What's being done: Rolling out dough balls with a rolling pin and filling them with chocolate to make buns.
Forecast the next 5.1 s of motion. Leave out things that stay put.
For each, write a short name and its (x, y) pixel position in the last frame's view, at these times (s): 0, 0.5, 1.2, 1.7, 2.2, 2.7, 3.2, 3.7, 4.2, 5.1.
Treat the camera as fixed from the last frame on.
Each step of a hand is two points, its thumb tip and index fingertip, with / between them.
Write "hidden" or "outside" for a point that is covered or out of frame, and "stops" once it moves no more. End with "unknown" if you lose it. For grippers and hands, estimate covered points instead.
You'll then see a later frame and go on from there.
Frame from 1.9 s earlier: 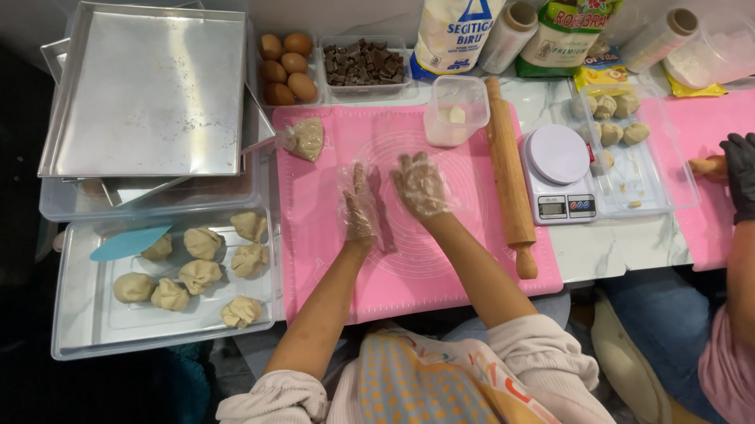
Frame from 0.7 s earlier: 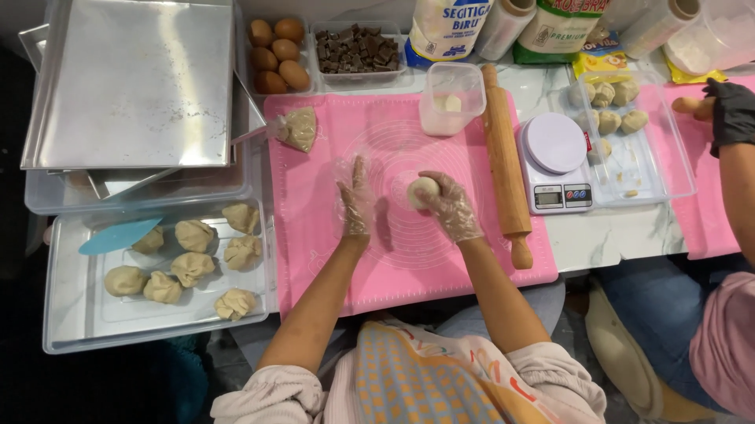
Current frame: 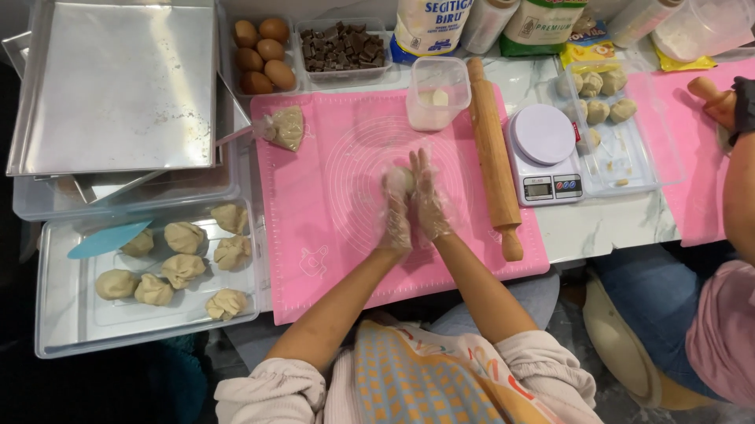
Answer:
smooth pale dough ball: (400, 183) (389, 182) (386, 189) (386, 186) (387, 189) (388, 186) (381, 200) (381, 185) (380, 171) (378, 169)
left hand: (376, 192)/(382, 170) (364, 185)/(361, 162) (315, 187)/(329, 157) (329, 182)/(331, 154) (339, 189)/(340, 161) (323, 192)/(340, 166) (313, 192)/(328, 164) (328, 184)/(332, 158) (315, 190)/(331, 163) (329, 184)/(347, 161)
right hand: (427, 173)/(418, 151) (427, 159)/(414, 137) (416, 189)/(412, 155) (367, 231)/(372, 182) (438, 164)/(403, 140) (430, 171)/(413, 152) (373, 212)/(377, 183) (365, 176)/(371, 152) (389, 163)/(386, 154) (393, 151)/(395, 146)

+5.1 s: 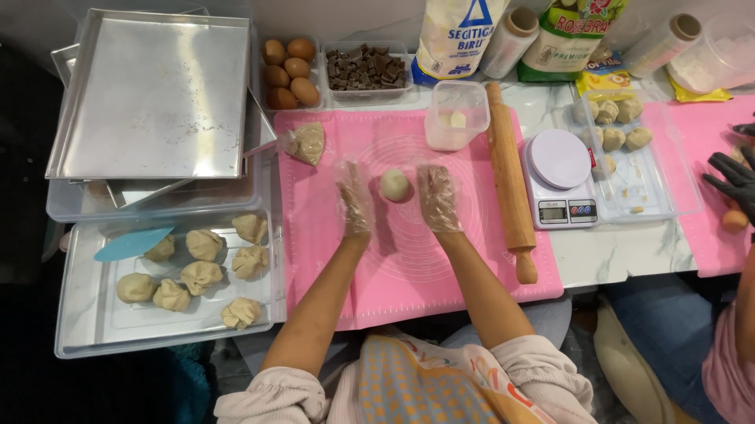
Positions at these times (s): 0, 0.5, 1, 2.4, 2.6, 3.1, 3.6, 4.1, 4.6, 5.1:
left hand: (345, 197)/(363, 176) (334, 189)/(347, 172) (330, 183)/(338, 162) (347, 195)/(365, 166) (333, 194)/(352, 165) (344, 194)/(351, 162) (336, 196)/(353, 168) (334, 192)/(358, 163) (341, 191)/(365, 162) (363, 186)/(386, 167)
right hand: (410, 169)/(412, 164) (387, 189)/(394, 166) (395, 199)/(394, 180) (416, 182)/(415, 163) (419, 172)/(420, 154) (374, 213)/(375, 176) (404, 167)/(400, 149) (392, 196)/(389, 169) (396, 195)/(387, 174) (404, 196)/(410, 179)

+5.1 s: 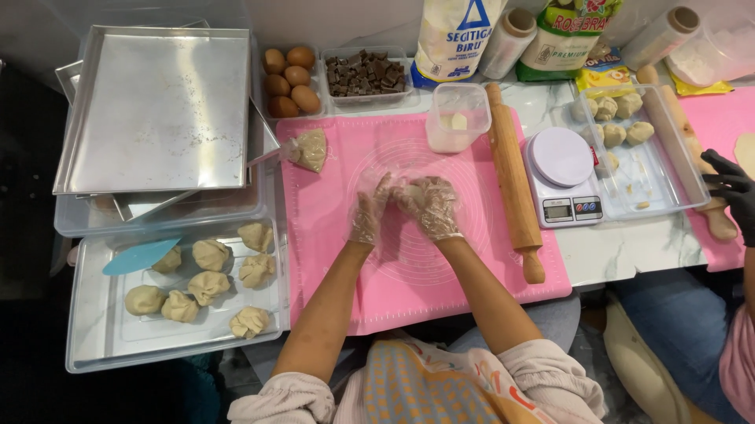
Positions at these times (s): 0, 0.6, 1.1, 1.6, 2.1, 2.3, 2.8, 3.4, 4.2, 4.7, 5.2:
smooth pale dough ball: (407, 194) (408, 194) (411, 195) (411, 195) (400, 196) (399, 193) (402, 210) (398, 211) (416, 198) stops
left hand: (365, 190)/(388, 170) (329, 189)/(343, 157) (314, 175)/(342, 150) (298, 189)/(340, 158) (318, 185)/(363, 163) (334, 185)/(376, 165) (365, 188)/(387, 168) (355, 195)/(368, 173) (345, 208)/(348, 176) (365, 209)/(380, 177) (374, 213)/(377, 183)
right hand: (406, 198)/(412, 181) (398, 206)/(405, 183) (369, 256)/(371, 255) (415, 196)/(428, 187) (398, 204)/(398, 177) (419, 170)/(419, 158) (426, 175)/(424, 156) (439, 190)/(427, 170) (408, 209)/(410, 184) (442, 156)/(429, 154) (448, 185)/(442, 168)

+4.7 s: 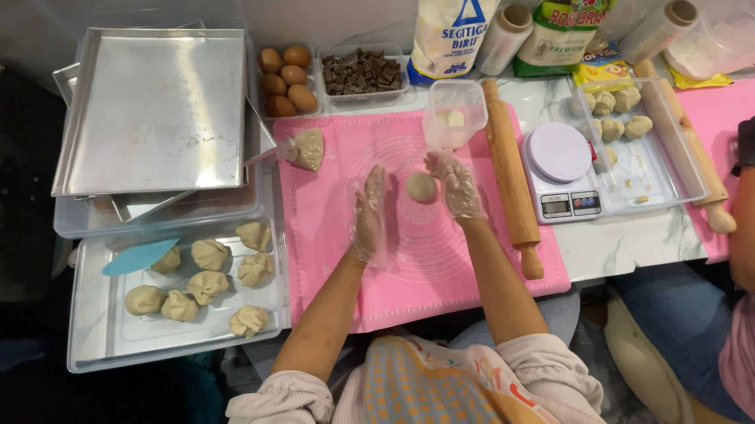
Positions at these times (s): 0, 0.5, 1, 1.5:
smooth pale dough ball: (421, 187) (421, 187) (400, 191) (406, 195)
left hand: (363, 207)/(377, 175) (372, 211)/(374, 181) (375, 196)/(374, 172) (360, 201)/(371, 182)
right hand: (439, 154)/(427, 152) (445, 182)/(439, 166) (418, 190)/(421, 171) (395, 205)/(410, 174)

